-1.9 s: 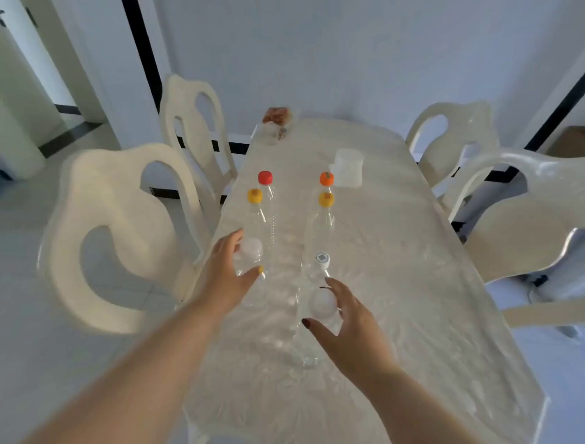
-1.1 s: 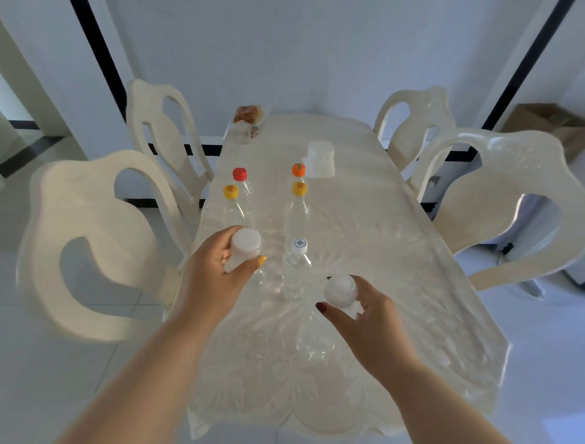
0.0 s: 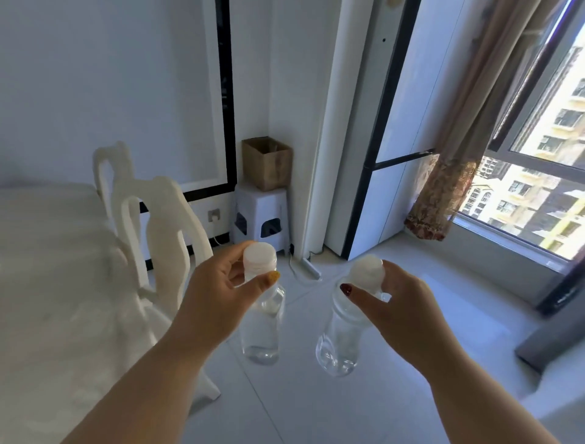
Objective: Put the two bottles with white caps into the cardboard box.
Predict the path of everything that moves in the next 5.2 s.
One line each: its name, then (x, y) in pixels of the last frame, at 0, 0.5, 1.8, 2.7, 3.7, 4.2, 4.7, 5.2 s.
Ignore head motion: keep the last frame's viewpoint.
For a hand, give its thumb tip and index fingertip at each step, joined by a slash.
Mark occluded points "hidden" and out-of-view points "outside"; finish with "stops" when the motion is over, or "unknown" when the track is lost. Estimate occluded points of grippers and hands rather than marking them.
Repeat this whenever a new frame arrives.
square clear bottle with white cap: (261, 311) (304, 195) (269, 102) (256, 144) stops
clear bottle with translucent white cap: (348, 320) (350, 202) (285, 104) (266, 144) stops
left hand: (278, 279)/(271, 251) (309, 183)/(307, 170) (271, 95)/(268, 91) (258, 142)/(255, 139) (251, 126)/(246, 120) (240, 101)/(236, 87) (243, 95)/(235, 75) (244, 80)/(240, 85)
right hand: (345, 288)/(351, 275) (348, 186)/(352, 182) (283, 97)/(286, 98) (264, 143)/(263, 140) (263, 126)/(262, 122) (257, 98)/(258, 86) (263, 95)/(263, 76) (293, 90)/(279, 82)

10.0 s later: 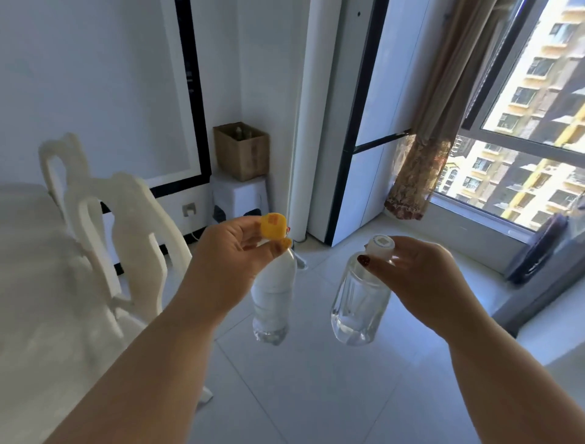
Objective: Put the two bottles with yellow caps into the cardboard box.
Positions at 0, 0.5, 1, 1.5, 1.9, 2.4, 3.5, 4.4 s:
clear bottle with yellow cap: (273, 286) (288, 171) (269, 116) (242, 92) (238, 97) (238, 136) (234, 145) (234, 98)
clear bottle with printed white cap: (363, 295) (331, 175) (293, 118) (263, 98) (252, 101) (248, 141) (247, 150) (241, 98)
left hand: (288, 241)/(289, 224) (297, 148)/(296, 142) (271, 100)/(270, 97) (244, 80)/(244, 76) (240, 86)/(238, 86) (240, 128)/(238, 127) (234, 137)/(233, 136) (226, 89)/(216, 78)
right hand: (363, 259)/(362, 254) (328, 154)/(328, 151) (290, 103)/(289, 102) (260, 86)/(261, 88) (249, 92)/(249, 91) (245, 133)/(246, 134) (249, 141)/(247, 142) (240, 87)/(241, 78)

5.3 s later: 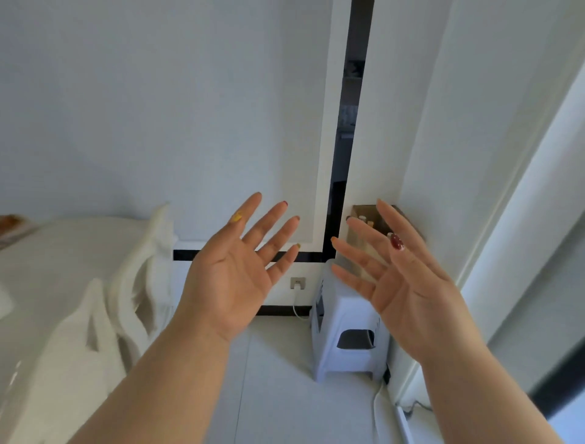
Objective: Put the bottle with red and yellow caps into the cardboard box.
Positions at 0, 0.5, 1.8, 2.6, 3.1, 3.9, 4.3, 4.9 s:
left hand: (247, 217)/(266, 195) outside unknown

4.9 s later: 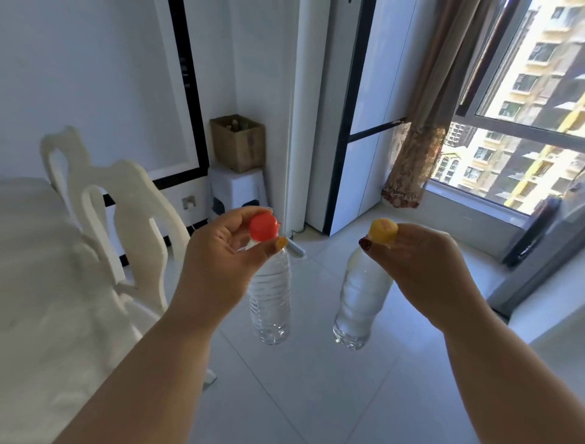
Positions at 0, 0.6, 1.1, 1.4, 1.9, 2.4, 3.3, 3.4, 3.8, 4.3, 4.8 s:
ribbed clear bottle with red cap: (269, 284) (281, 144) (264, 102) (247, 88) (235, 84) (236, 121) (238, 134) stops
clear bottle with yellow cap: (365, 288) (315, 149) (287, 104) (266, 92) (249, 84) (248, 121) (251, 135) (250, 135) (249, 135) (249, 133) (245, 109)
left hand: (284, 243)/(274, 215) (289, 122)/(283, 111) (267, 89)/(262, 78) (250, 78)/(246, 70) (236, 78)/(233, 71) (239, 117)/(234, 113) (237, 128)/(237, 130) (238, 128)/(236, 130) (238, 128)/(239, 130) (237, 127)/(239, 127) (223, 101)/(217, 95)
right hand: (363, 241)/(368, 245) (314, 124)/(319, 129) (283, 87)/(283, 90) (264, 78)/(266, 83) (247, 75)/(248, 76) (245, 116)/(247, 117) (250, 130)/(250, 132) (250, 130)/(250, 132) (249, 131)/(247, 132) (249, 130)/(246, 131) (238, 99)/(235, 95)

